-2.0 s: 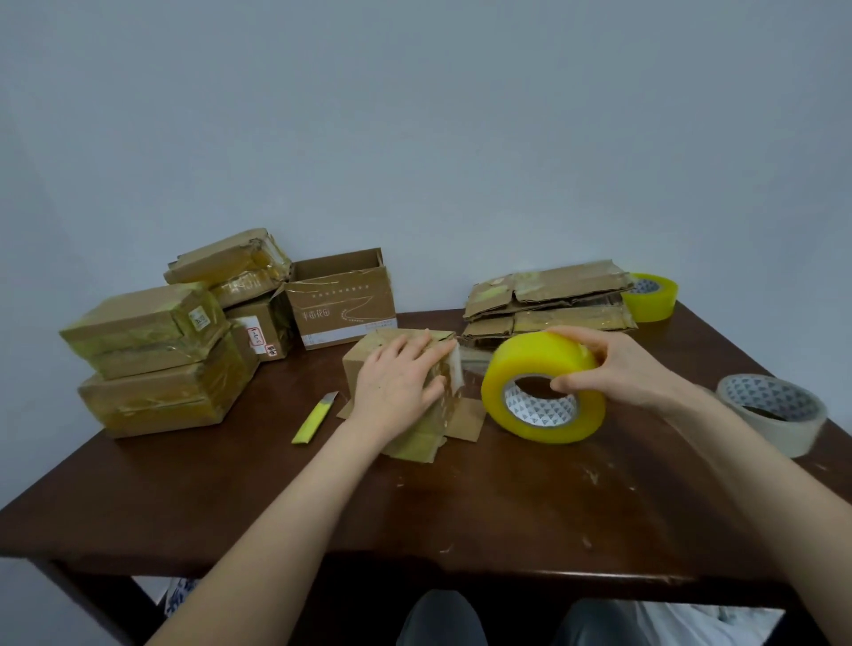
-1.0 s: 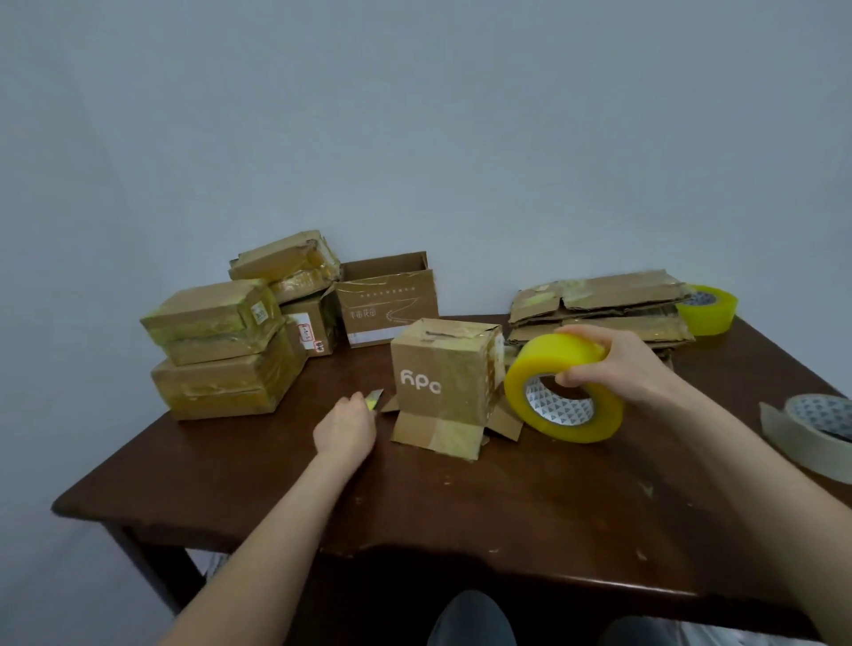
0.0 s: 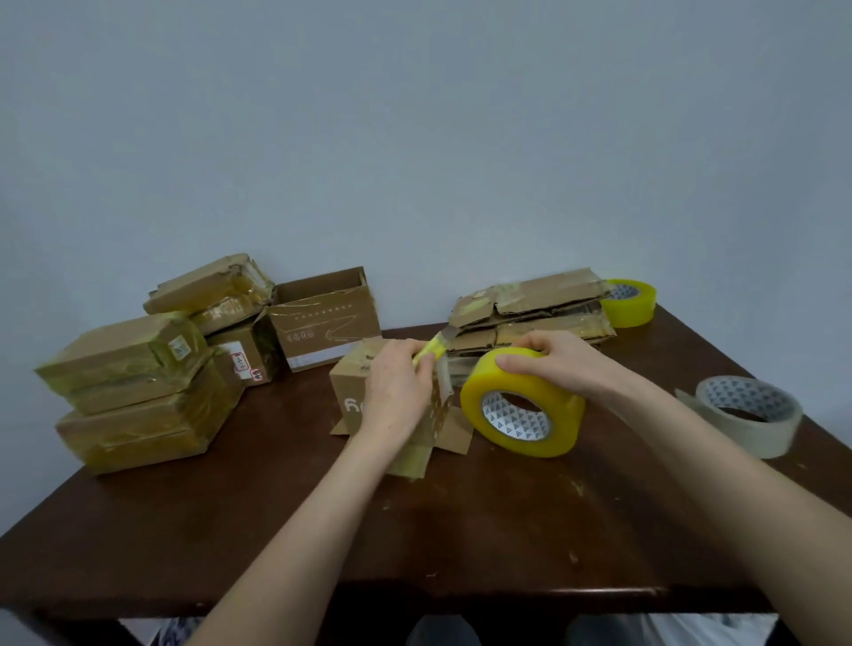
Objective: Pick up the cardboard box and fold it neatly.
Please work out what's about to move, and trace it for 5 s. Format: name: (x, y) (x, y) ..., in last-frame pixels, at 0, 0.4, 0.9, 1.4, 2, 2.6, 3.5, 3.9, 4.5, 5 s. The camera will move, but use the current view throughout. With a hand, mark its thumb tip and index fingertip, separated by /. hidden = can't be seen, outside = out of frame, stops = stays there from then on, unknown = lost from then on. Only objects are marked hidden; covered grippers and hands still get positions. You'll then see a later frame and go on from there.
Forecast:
yellow tape roll: (522, 402) (527, 403) (537, 401) (551, 399) (548, 402) (548, 402) (556, 400) (538, 391) (565, 379) (578, 388)
yellow utility knife: (433, 349) (439, 355) (431, 356) (436, 353) (444, 359) (437, 359) (455, 398) (447, 463) stops
small cardboard box with white lettering: (389, 397) (395, 394) (403, 393) (404, 392) (405, 393) (407, 392) (404, 377) stops
left hand: (426, 345)/(424, 338) (434, 354)/(434, 343) (429, 352)/(418, 351) (436, 351)/(430, 351) (439, 352)/(437, 357) (431, 354)/(428, 360) (459, 411)/(453, 400) (470, 351)/(475, 364) (492, 319)/(499, 330) (526, 332)/(533, 318)
right hand: (494, 356)/(501, 350) (498, 378)/(507, 344) (515, 381)/(515, 337) (523, 385)/(526, 337) (521, 391)/(526, 344) (520, 391)/(523, 342) (544, 393)/(549, 347) (543, 413)/(552, 356) (562, 410)/(578, 355) (576, 408)/(599, 359)

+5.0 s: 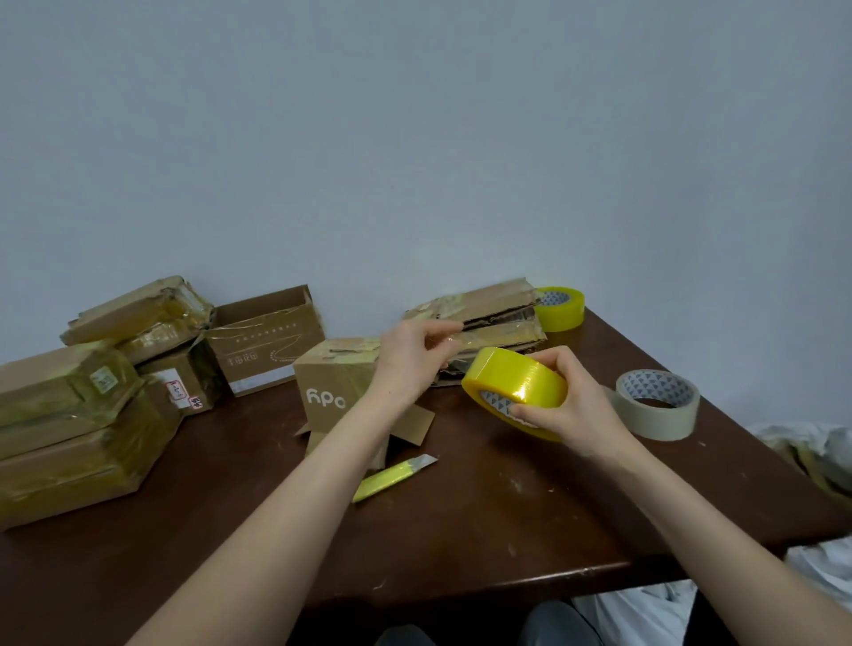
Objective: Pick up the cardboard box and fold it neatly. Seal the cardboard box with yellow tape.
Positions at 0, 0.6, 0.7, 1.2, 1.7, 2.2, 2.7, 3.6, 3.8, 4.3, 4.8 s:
yellow tape roll: (514, 390) (539, 374) (536, 380) (541, 413) stops
yellow utility knife: (394, 477) (394, 477) (394, 477) (394, 477) (394, 477) (394, 477) (394, 477) (394, 477) (394, 477) (394, 477) (307, 438)
small cardboard box with white lettering: (346, 390) (346, 390) (346, 390) (346, 390) (346, 409) (328, 391) (240, 382) (237, 361) stops
left hand: (459, 340)/(466, 328) (481, 349)/(471, 368) (474, 353)/(453, 382) (298, 328)/(300, 319) (343, 345)/(321, 371) (264, 351)/(281, 371) (201, 416)/(187, 391) (259, 393)/(249, 381) (331, 373)/(329, 360) (433, 440)/(414, 430) (321, 433)/(302, 430)
right hand: (507, 409)/(525, 362) (535, 387)/(553, 362) (529, 397)/(550, 370) (398, 339)/(401, 324) (348, 345)/(398, 336) (346, 362)/(355, 339) (270, 412)/(267, 407) (313, 387)/(310, 371) (372, 362)/(363, 350) (448, 345)/(434, 346) (394, 369)/(378, 370)

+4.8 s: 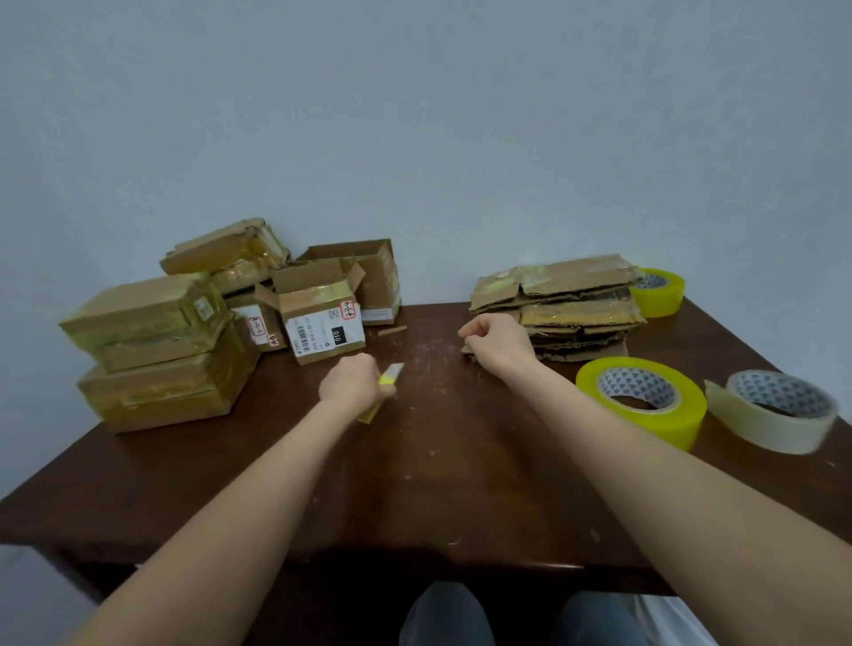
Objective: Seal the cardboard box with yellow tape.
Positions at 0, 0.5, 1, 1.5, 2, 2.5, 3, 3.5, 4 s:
yellow utility knife: (382, 390) (312, 397) stops
cardboard box with shipping label and red sticker: (552, 282) (550, 279) (545, 264) (464, 230) (425, 364) (423, 359) (457, 339) (458, 361) (411, 293)
left hand: (396, 387)/(377, 381) (412, 321)/(402, 311) (477, 257)/(470, 266) (414, 214)/(420, 229) (362, 417)/(347, 326) (382, 342)/(333, 275) (392, 381)/(367, 326) (362, 346)/(361, 358) (295, 281)/(290, 256)
right hand: (477, 334)/(460, 333) (525, 279)/(529, 264) (616, 243)/(612, 252) (544, 257)/(548, 239) (458, 377)/(471, 320) (472, 348)/(506, 284) (471, 344)/(482, 336) (509, 350)/(510, 339) (500, 271)/(480, 290)

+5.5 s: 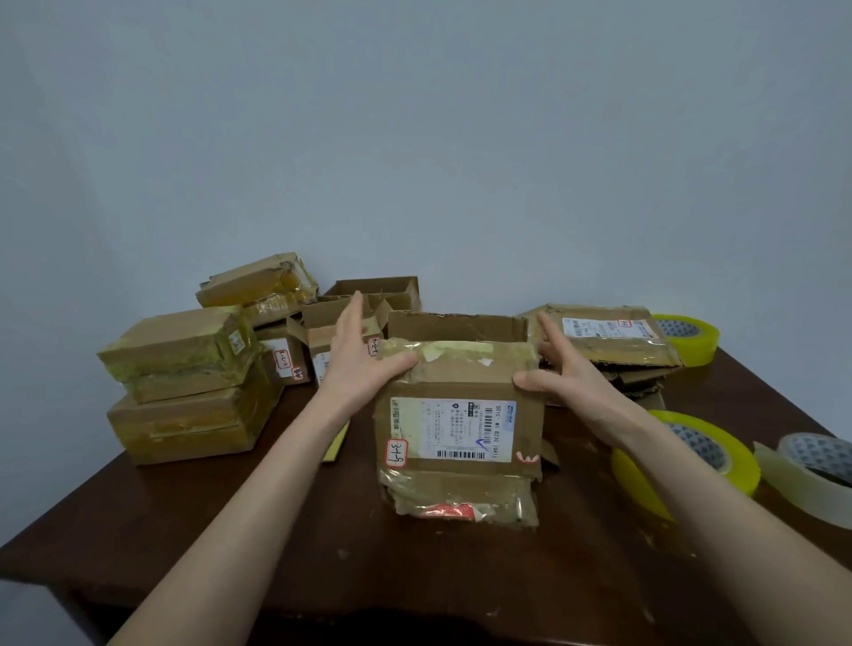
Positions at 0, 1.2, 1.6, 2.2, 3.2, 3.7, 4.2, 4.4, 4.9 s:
yellow tape roll: (688, 459) (688, 459) (688, 459) (688, 459) (668, 405) (493, 343) (459, 335) (455, 333) (497, 319)
cardboard box with shipping label and red sticker: (457, 418) (487, 430) (461, 465) (489, 463) (504, 489) (473, 455) stops
left hand: (421, 350)/(364, 287) (397, 422)/(399, 430) (399, 373)/(392, 340) (485, 420)/(479, 371) (484, 425)/(474, 369) (407, 302)/(425, 335) (379, 341)/(383, 356) (380, 357)/(385, 368) (388, 347)/(391, 352)
right hand: (504, 379)/(529, 310) (522, 373)/(514, 335) (474, 412)/(471, 380) (488, 418)/(495, 375) (626, 351)/(621, 359) (461, 290)/(467, 293) (466, 323)/(478, 302) (443, 292)/(455, 286) (467, 263)/(487, 265)

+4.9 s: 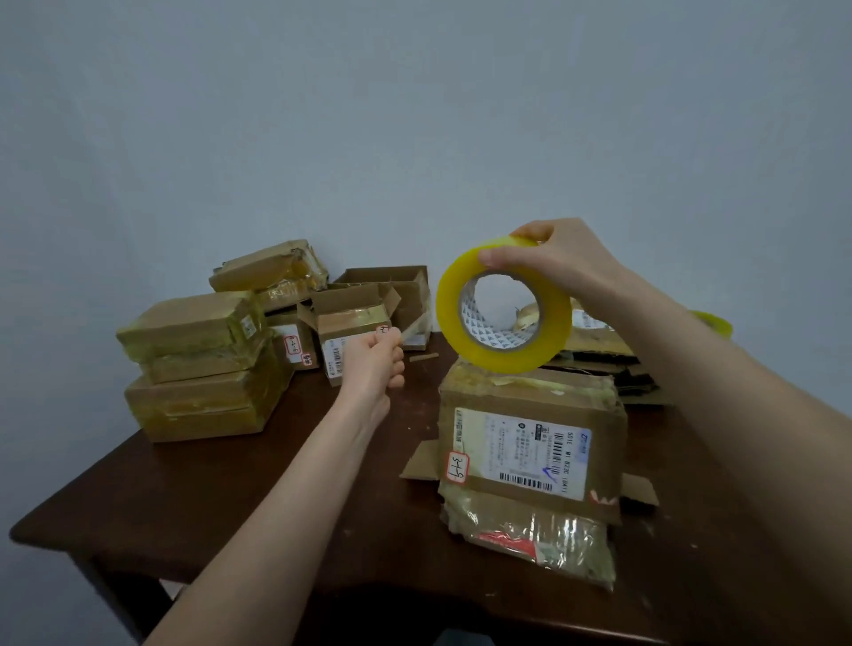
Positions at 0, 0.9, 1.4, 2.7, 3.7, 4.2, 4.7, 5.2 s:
yellow tape roll: (503, 305) (544, 365) (467, 333) (564, 337) (645, 384) (637, 398) (625, 403) (630, 405)
cardboard box with shipping label and red sticker: (530, 456) (531, 475) (483, 443) (484, 435) (493, 424) (479, 423) (468, 414) (466, 413)
left hand: (396, 333)/(399, 339) (496, 448)/(485, 363) (457, 417)/(443, 349) (492, 413)/(485, 360) (494, 397)/(463, 354) (488, 370)/(471, 357) (541, 382)/(535, 336) (535, 389)/(537, 342)
right hand: (476, 250)/(496, 253) (494, 305)/(525, 285) (475, 322)/(492, 285) (550, 302)/(571, 276) (634, 352)/(636, 314) (622, 385)/(634, 352) (605, 381)/(612, 345) (610, 388)/(611, 340)

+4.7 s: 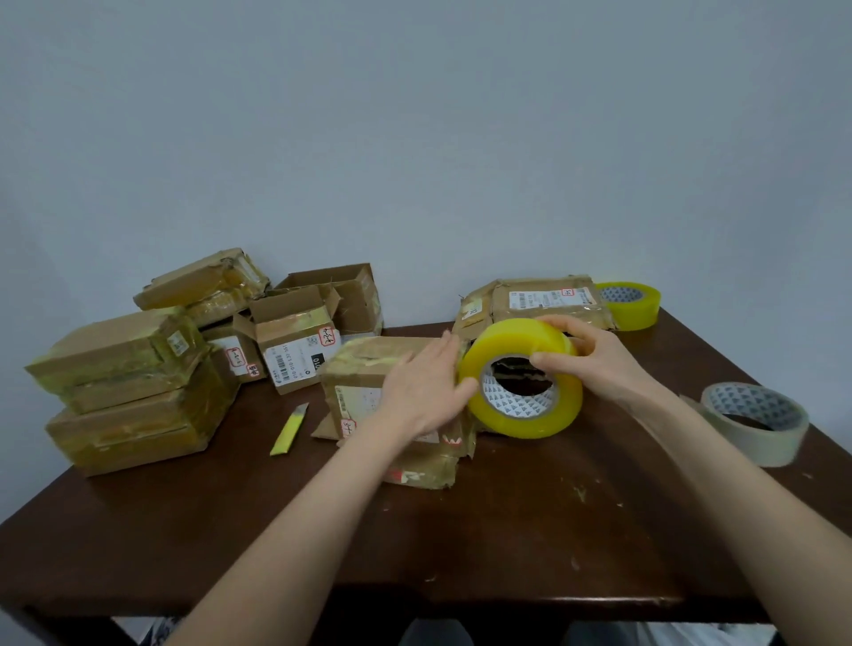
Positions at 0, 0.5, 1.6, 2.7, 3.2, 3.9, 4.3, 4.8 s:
yellow tape roll: (519, 378) (526, 379) (491, 396) (506, 402) (544, 406) (565, 412) stops
yellow utility knife: (289, 429) (289, 429) (289, 429) (447, 332) (438, 349) (434, 346) (431, 361) (433, 363)
cardboard box with shipping label and red sticker: (397, 406) (397, 406) (373, 402) (371, 399) (379, 390) (383, 390) stops
left hand: (469, 367)/(463, 323) (466, 375)/(466, 328) (379, 369)/(378, 355) (441, 338)/(433, 346) (433, 357)/(425, 363) (427, 346)/(426, 345) (429, 355)/(429, 342) (434, 353)/(436, 343)
right hand: (527, 359)/(530, 323) (532, 366)/(530, 319) (472, 377)/(476, 334) (488, 391)/(491, 348) (521, 392)/(518, 346) (526, 394)/(531, 349) stops

